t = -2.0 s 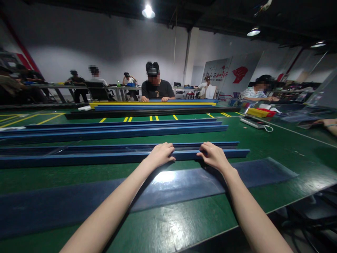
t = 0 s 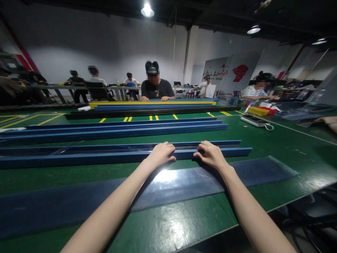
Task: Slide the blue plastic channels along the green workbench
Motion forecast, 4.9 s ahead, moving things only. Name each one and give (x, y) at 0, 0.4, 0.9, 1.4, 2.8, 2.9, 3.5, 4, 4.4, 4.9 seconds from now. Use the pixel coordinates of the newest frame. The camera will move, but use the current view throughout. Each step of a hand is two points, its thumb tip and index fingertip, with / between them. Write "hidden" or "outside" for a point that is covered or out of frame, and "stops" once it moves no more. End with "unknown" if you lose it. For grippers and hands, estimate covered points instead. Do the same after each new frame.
right hand: (194, 153)/(198, 153) (194, 153)/(197, 153) (193, 154)/(192, 150) (193, 154)/(191, 149) (189, 156)/(187, 152) (187, 156)/(186, 152) (187, 155)/(186, 151) (187, 155)/(186, 150) (187, 154)/(189, 152) (188, 153)/(191, 153)

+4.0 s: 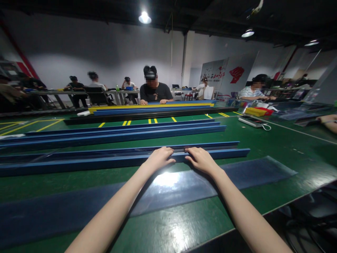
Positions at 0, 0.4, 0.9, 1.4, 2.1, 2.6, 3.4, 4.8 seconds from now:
long blue plastic channel: (156, 156) (157, 155) (157, 155) (157, 155) (157, 156) (157, 156) (149, 156) (151, 155)
left hand: (174, 161)/(174, 157) (175, 161)/(171, 156) (175, 161)/(169, 156) (175, 162)/(169, 156) (175, 162)/(170, 156) (170, 160)/(168, 156) (162, 160)/(157, 159) (161, 161)/(159, 156)

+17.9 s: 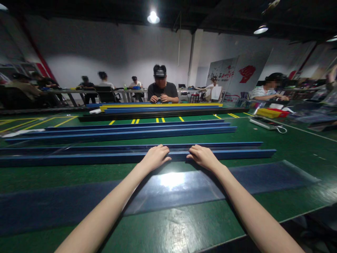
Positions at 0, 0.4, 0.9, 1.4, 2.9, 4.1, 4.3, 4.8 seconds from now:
right hand: (187, 156)/(192, 157) (187, 156)/(187, 154) (186, 156)/(186, 153) (187, 156)/(186, 153) (187, 156)/(186, 153) (181, 156)/(180, 153) (181, 156)/(181, 153) (184, 155)/(186, 154)

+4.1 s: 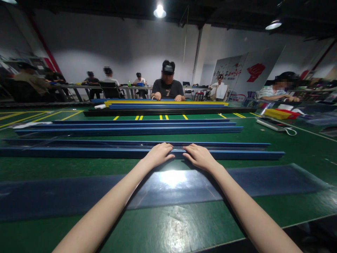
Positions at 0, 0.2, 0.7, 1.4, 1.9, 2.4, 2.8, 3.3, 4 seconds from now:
long blue plastic channel: (163, 151) (163, 151) (162, 151) (162, 151) (163, 151) (169, 152) (173, 151) stops
right hand: (184, 154)/(184, 151) (185, 154)/(184, 151) (188, 153)/(189, 153) (188, 154)/(191, 154) (189, 153)/(191, 153) (201, 152)/(204, 155) (209, 152)/(212, 154) (200, 152)/(205, 152) (189, 154)/(194, 152)

